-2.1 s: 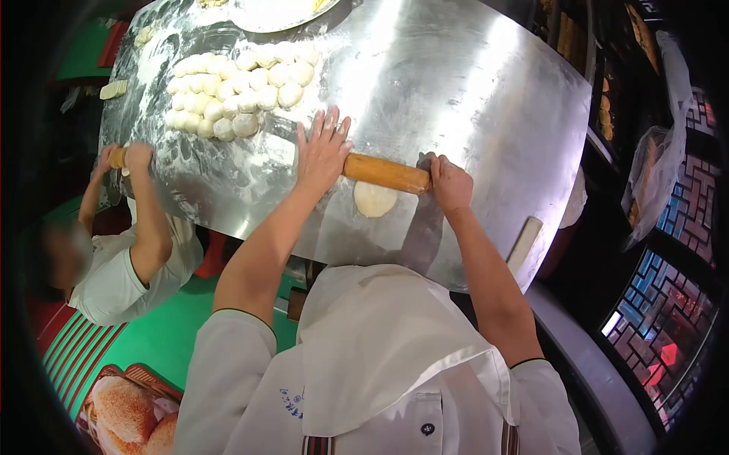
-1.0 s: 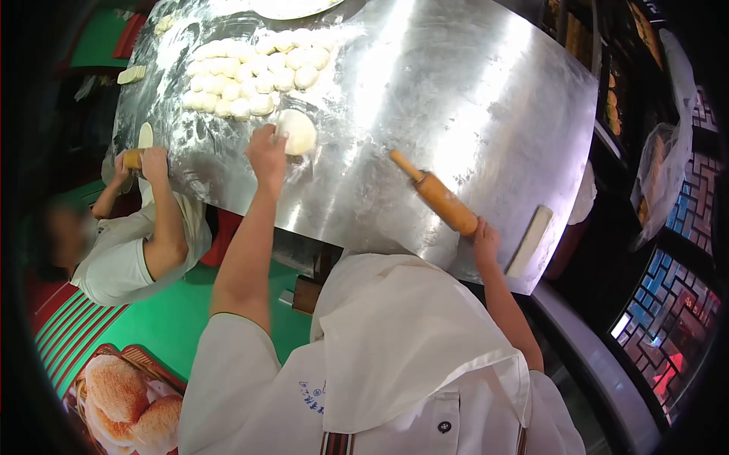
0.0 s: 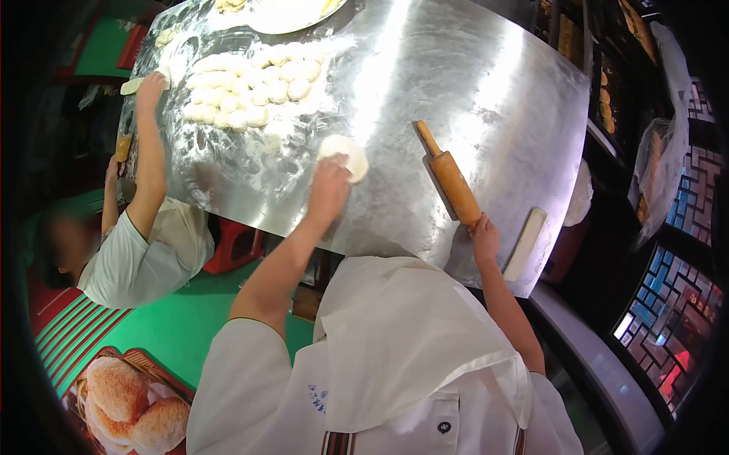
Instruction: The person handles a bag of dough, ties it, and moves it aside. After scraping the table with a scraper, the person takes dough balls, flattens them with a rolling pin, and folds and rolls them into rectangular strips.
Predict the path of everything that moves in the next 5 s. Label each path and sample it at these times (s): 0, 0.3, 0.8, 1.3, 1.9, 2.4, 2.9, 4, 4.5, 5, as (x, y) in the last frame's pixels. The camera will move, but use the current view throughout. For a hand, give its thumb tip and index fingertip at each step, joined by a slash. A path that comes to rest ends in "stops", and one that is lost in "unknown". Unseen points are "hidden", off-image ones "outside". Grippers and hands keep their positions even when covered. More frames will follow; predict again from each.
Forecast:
wooden rolling pin: (454, 188) (425, 211) (401, 194) (414, 159) (422, 228) (441, 212) (449, 197) (398, 150) (393, 217) (413, 142)
speckled piece of dough: (344, 158) (398, 191) (398, 191) (398, 191) (381, 187) (287, 193) (357, 117) (405, 167) stops
left hand: (345, 180)/(346, 171) (370, 208)/(376, 191) (362, 169)/(364, 143) (375, 129)/(376, 105) (355, 180)/(344, 181) (287, 218)/(285, 214) (360, 147)/(361, 137) (358, 120)/(351, 132) (353, 200)/(350, 206) (390, 104)/(383, 108)
right hand: (482, 214)/(473, 225) (466, 225)/(467, 233) (445, 184)/(448, 191) (456, 147)/(461, 160) (462, 226)/(464, 237) (475, 223)/(472, 237) (466, 231)/(474, 224) (445, 129)/(450, 143) (436, 206)/(441, 213) (457, 119)/(461, 132)

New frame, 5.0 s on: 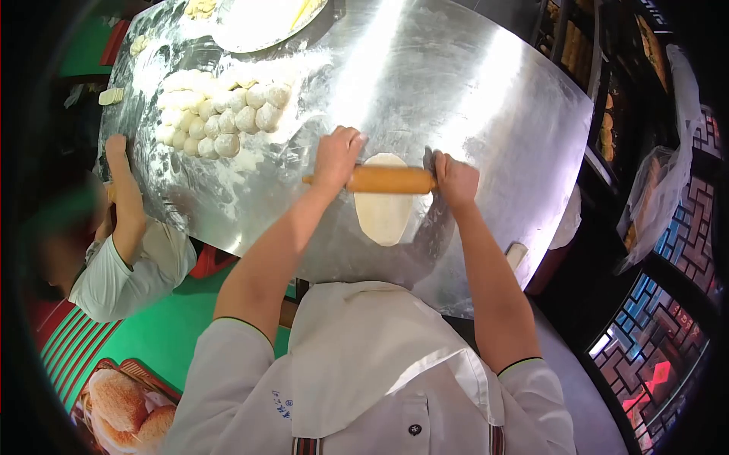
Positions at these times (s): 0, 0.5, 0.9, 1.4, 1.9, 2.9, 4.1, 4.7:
wooden rolling pin: (390, 180) (406, 241) (416, 241) (443, 226) (369, 238) (372, 250) (375, 208) (369, 203)
speckled piece of dough: (384, 201) (363, 193) (326, 156) (314, 148) (379, 186) stops
left hand: (365, 138)/(358, 141) (336, 178)/(329, 173) (290, 149)/(287, 142) (330, 193)/(330, 180) (328, 216)/(327, 214) (331, 238)/(329, 240) (339, 180)/(329, 189) (327, 179)/(325, 179)
right hand: (440, 153)/(444, 165) (446, 246)/(445, 251) (454, 255)/(452, 261) (466, 258)/(459, 263) (418, 237)/(419, 246) (421, 239)/(423, 248) (427, 202)/(429, 213) (418, 193)/(421, 203)

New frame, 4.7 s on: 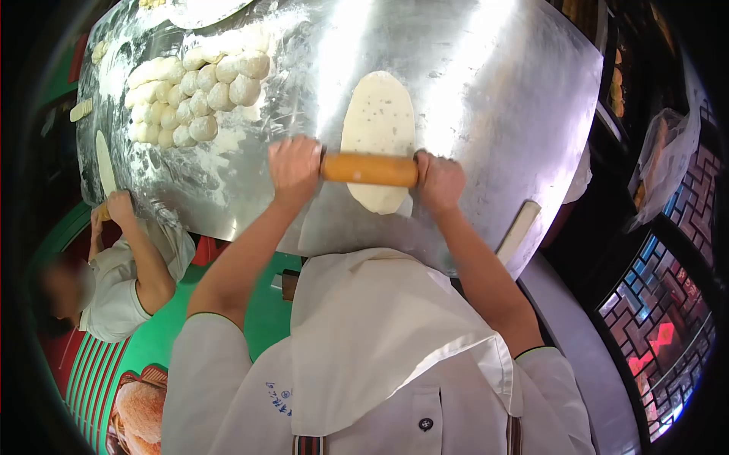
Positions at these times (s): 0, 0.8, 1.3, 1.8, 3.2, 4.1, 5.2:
wooden rolling pin: (369, 169) (385, 84) (378, 224) (476, 142) (462, 141) hidden (461, 141)
speckled piece of dough: (378, 140) (378, 140) (378, 140) (378, 147) (382, 167) (381, 161) (385, 186)
left hand: (318, 148)/(316, 148) (334, 41)/(324, 59) (332, 213)/(328, 215) (373, 74)/(371, 65) (378, 193)/(379, 190) (380, 208)/(402, 184) (409, 187)/(419, 160)
right hand: (422, 153)/(426, 163) (447, 50)/(453, 69) (423, 209)/(428, 219) (474, 181)/(464, 199) (473, 181)/(460, 200) unknown

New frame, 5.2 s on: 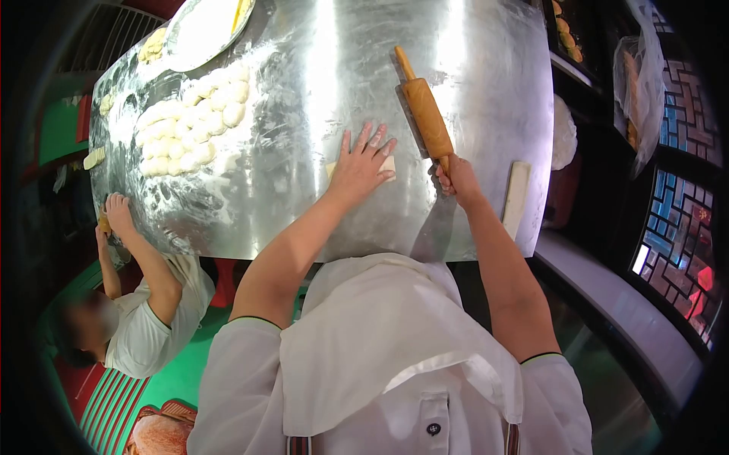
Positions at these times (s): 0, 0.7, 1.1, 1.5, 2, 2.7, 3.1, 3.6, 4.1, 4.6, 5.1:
wooden rolling pin: (427, 118) (427, 117) (384, 134) (340, 209) (339, 207) (336, 185) (345, 227) (326, 143) (344, 208) (353, 225) (332, 142)
speckled piece of dough: (364, 169) (336, 192) (322, 183) stops
left hand: (388, 167)/(389, 139) (329, 181)/(316, 176) (313, 172)/(306, 148) (295, 200)/(293, 215) (296, 203)/(293, 210) (290, 180)/(287, 192) (301, 226)/(300, 236) (270, 126)/(271, 143) (296, 204)/(294, 213) (307, 226)/(306, 236) (281, 129)/(279, 143)
right hand: (449, 153)/(442, 174) (449, 152)/(443, 174) (431, 145)/(431, 164) (383, 172)/(396, 183) (382, 170)/(392, 178) (379, 149)/(391, 160) (391, 198)/(401, 208) (370, 93)/(384, 104) (388, 179)/(397, 185) (400, 193)/(406, 200) (373, 99)/(385, 109)

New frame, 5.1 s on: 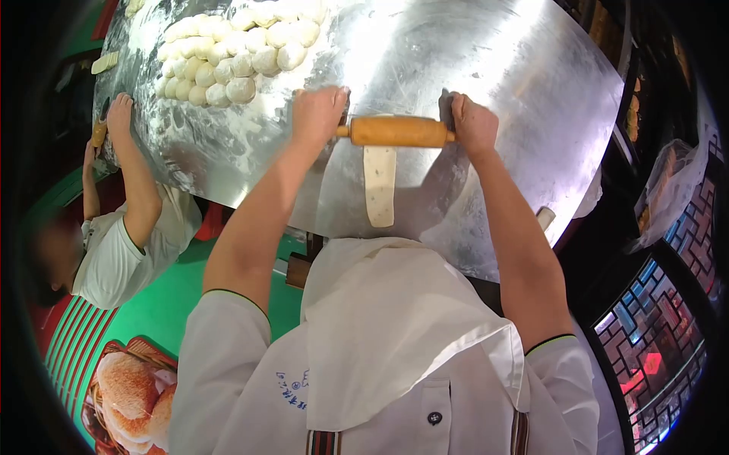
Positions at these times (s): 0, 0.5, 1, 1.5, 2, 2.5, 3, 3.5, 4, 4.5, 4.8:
wooden rolling pin: (398, 131) (450, 204) (472, 171) (352, 174) (349, 163) (387, 127) (393, 123) stops
speckled piece of dough: (379, 176) (384, 179) (339, 181) (308, 184) (308, 184) (311, 174) (321, 185) (493, 200) (583, 193) (578, 186) (570, 180)
left hand: (346, 95)/(336, 109) (380, 128)/(374, 119) (298, 172)/(292, 164) (287, 160)/(280, 133) (256, 144)/(245, 123) (275, 160)/(268, 155) (295, 164)/(284, 159) (487, 162)/(484, 140) (599, 175)/(602, 163) (592, 154)/(594, 143) (557, 170)/(555, 163)
right hand: (453, 103)/(457, 115) (491, 217)/(485, 228) (502, 208)/(495, 211) (400, 178)/(406, 189) (392, 167)/(402, 180) (426, 150)/(424, 169) (371, 164)/(365, 141) (471, 210)/(467, 197) (564, 201)/(560, 191) (561, 200)/(560, 200) (561, 200)/(562, 200)

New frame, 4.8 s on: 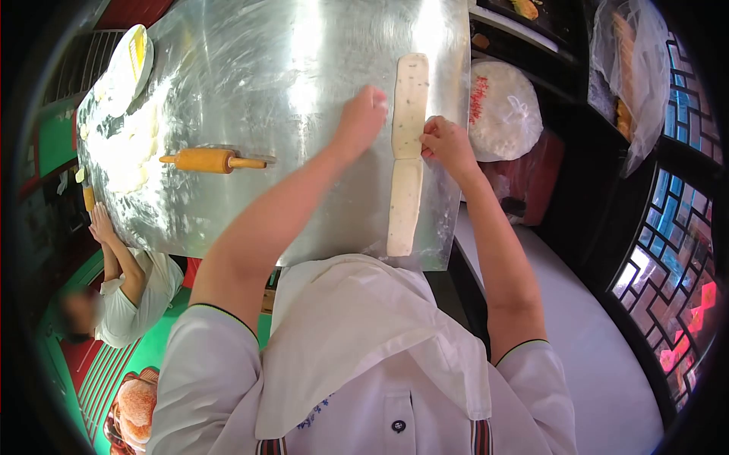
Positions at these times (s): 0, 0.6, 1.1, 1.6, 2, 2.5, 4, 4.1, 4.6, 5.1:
wooden rolling pin: (205, 160) (205, 160) (205, 160) (205, 160) (205, 160) (205, 160) (229, 160) (240, 166) (240, 160) (239, 159)
round dough ball: (139, 178) (139, 178) (139, 178) (139, 178) (139, 178) (139, 178) (139, 178) (139, 178) (139, 178) (157, 177)
left hand: (382, 105)/(382, 100) (380, 136)/(385, 124) (376, 134)/(382, 126) (377, 125)/(385, 119) (381, 121)/(388, 113) (391, 97)/(390, 82) (168, 233)/(154, 230) (163, 219)/(149, 220) (139, 189)/(125, 184) (160, 180)/(150, 172)
right hand: (422, 137)/(426, 137) (400, 173)/(408, 136) (387, 173)/(399, 127) (389, 120)/(405, 80) (398, 81)/(409, 48) (444, 103)/(438, 92) (273, 180)/(277, 172) (281, 191)/(288, 189) (281, 195)/(288, 195) (281, 198)/(288, 193)

